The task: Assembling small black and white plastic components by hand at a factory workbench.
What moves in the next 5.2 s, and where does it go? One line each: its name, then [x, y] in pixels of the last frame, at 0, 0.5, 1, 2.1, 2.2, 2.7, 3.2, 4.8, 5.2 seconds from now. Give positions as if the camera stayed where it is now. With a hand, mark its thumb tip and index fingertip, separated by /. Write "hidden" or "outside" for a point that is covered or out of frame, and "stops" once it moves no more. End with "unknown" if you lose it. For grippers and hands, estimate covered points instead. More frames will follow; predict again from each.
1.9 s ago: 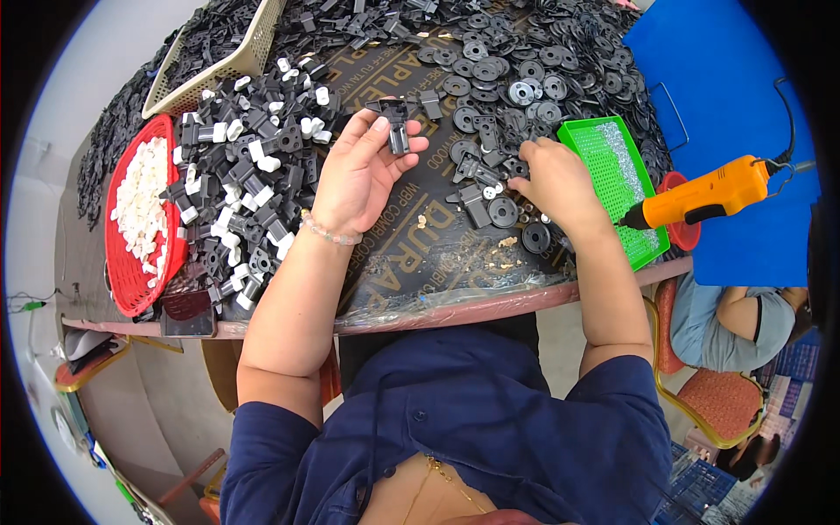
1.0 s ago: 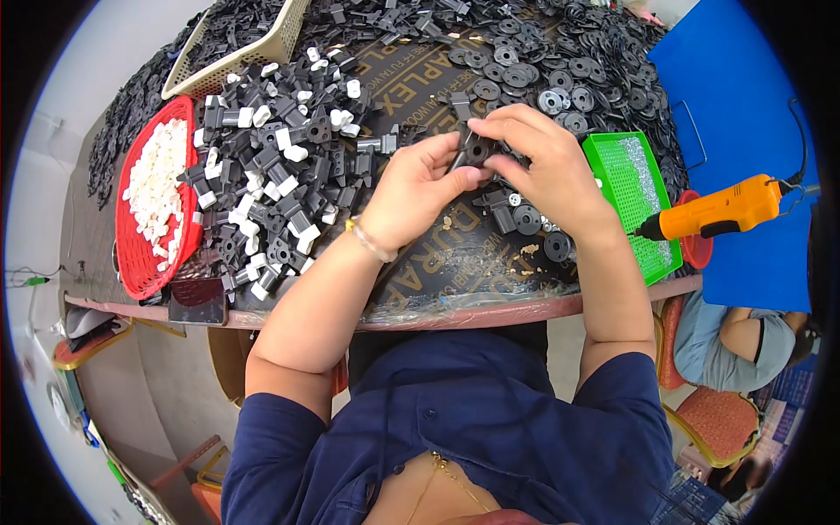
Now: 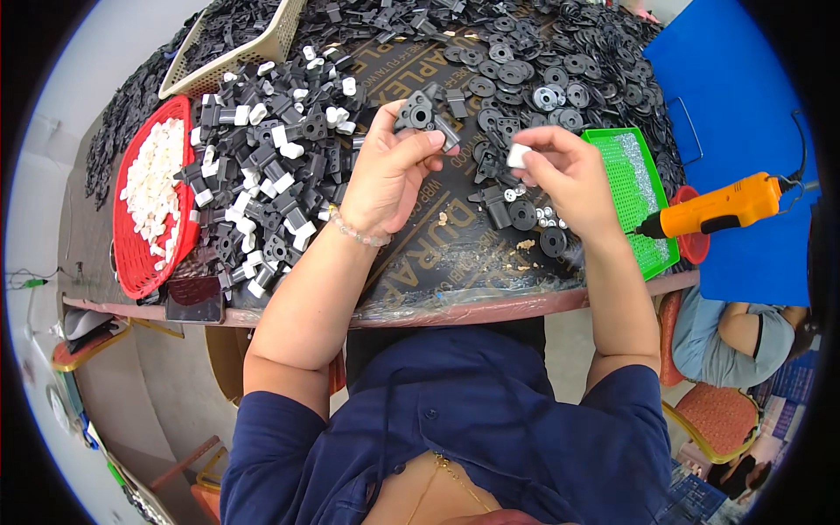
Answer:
black plastic housing: [433, 123] [426, 116] [260, 61] hidden hidden hidden hidden hidden hidden
black plastic cover plate: [419, 113] [414, 114] [260, 52] hidden hidden hidden hidden hidden hidden
white plastic cap: [518, 156] [462, 134] [259, 82] hidden hidden hidden hidden hidden hidden
black plastic housing: hidden hidden hidden [399, 110] [403, 113] [447, 126] [453, 138] [444, 126] [416, 115]
black plastic cover plate: hidden hidden hidden hidden [508, 126] [467, 112] [477, 111] [445, 122] [403, 103]
left hand: [442, 135]/[429, 106] [445, 131]/[416, 91] [370, 106]/[405, 98] [398, 107]/[390, 86] [402, 109]/[395, 87] [436, 129]/[442, 108] [442, 136]/[448, 121] [449, 150]/[443, 139] [418, 126]/[406, 103]
right hand: [526, 157]/[517, 142] [456, 144]/[458, 115] [250, 107]/[265, 35] [477, 124]/[476, 115] [492, 144]/[486, 111] [474, 154]/[484, 130] [478, 167]/[476, 135] [542, 149]/[545, 137] [546, 152]/[537, 135]

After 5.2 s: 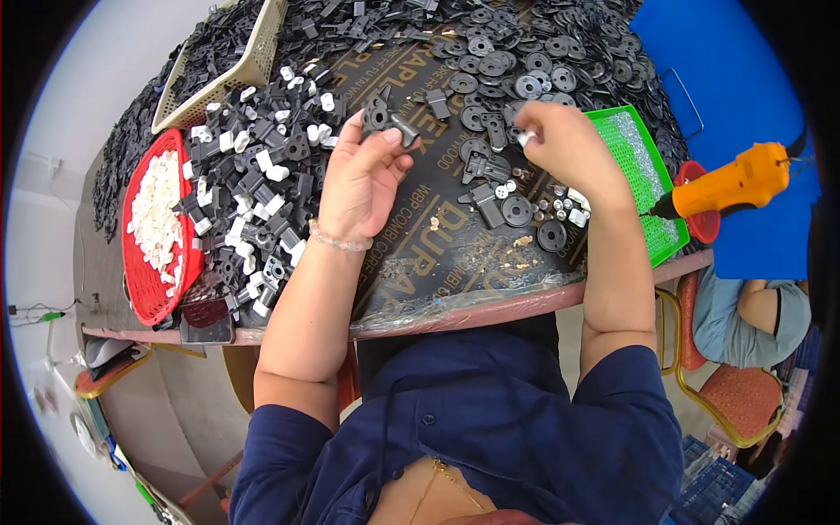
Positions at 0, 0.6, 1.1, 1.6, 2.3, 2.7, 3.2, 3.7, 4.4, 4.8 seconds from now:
black plastic housing: [392, 123] [405, 136] [332, 98] hidden hidden hidden hidden hidden hidden hidden
black plastic cover plate: [378, 113] [389, 135] [330, 87] hidden hidden hidden hidden hidden hidden hidden
white plastic cap: [525, 136] [441, 144] [336, 125] hidden hidden hidden hidden hidden hidden hidden
black plastic housing: hidden hidden hidden hidden [388, 116] [406, 133] [425, 132] [438, 134] [439, 128] [410, 130]
black plastic cover plate: hidden hidden hidden hidden hidden [479, 106] [450, 118] [449, 129] [442, 126] [398, 119]
left hand: [395, 135]/[383, 112] [422, 144]/[387, 107] [348, 118]/[388, 102] [334, 134]/[368, 120] [378, 116]/[377, 100] [392, 128]/[401, 106] [413, 138]/[413, 121] [431, 149]/[446, 121] [427, 149]/[423, 135] [417, 143]/[400, 108]
right hand: [535, 143]/[524, 126] [447, 155]/[441, 131] [328, 147]/[319, 70] [241, 67]/[249, 52] [471, 118]/[466, 100] [489, 135]/[475, 87] [471, 151]/[461, 96] [461, 166]/[442, 104] [539, 107]/[541, 102] [534, 114]/[532, 101]

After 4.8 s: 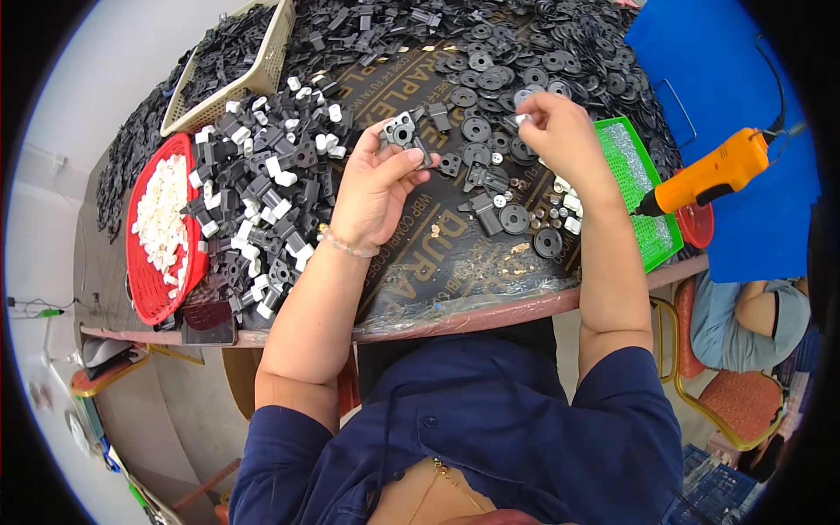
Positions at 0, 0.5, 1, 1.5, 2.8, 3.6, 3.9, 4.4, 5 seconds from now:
black plastic cover plate: [400, 130] [385, 134] [386, 144] [393, 145] hidden hidden hidden hidden hidden
white plastic cap: [521, 119] [433, 151] [454, 137] [442, 152] hidden hidden hidden hidden hidden
black plastic housing: hidden hidden hidden hidden [379, 66] [417, 138] [416, 141] [401, 137] [414, 145]
left hand: [418, 153]/[402, 120] [412, 149]/[383, 119] [418, 151]/[388, 119] [423, 153]/[392, 113] [359, 137]/[388, 128] [417, 142]/[414, 115] [413, 143]/[415, 118] [390, 134]/[390, 121] [398, 141]/[397, 128]
right hand: [529, 126]/[528, 113] [440, 155]/[434, 139] [458, 141]/[448, 124] [442, 159]/[436, 140] [394, 66]/[377, 50] [549, 159]/[550, 145] [542, 153]/[543, 139] [522, 165]/[529, 151] [454, 165]/[438, 146]

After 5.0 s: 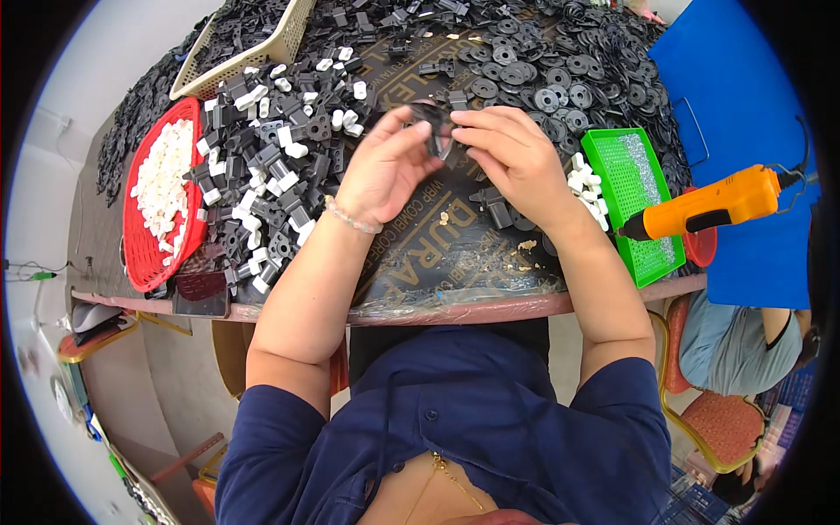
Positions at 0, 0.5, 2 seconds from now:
black plastic housing: [434, 129] [463, 144] [433, 125]
black plastic cover plate: [450, 130] [473, 139] [415, 116]
left hand: [419, 123]/[418, 110] [455, 150]/[464, 128] [441, 137]/[420, 104]

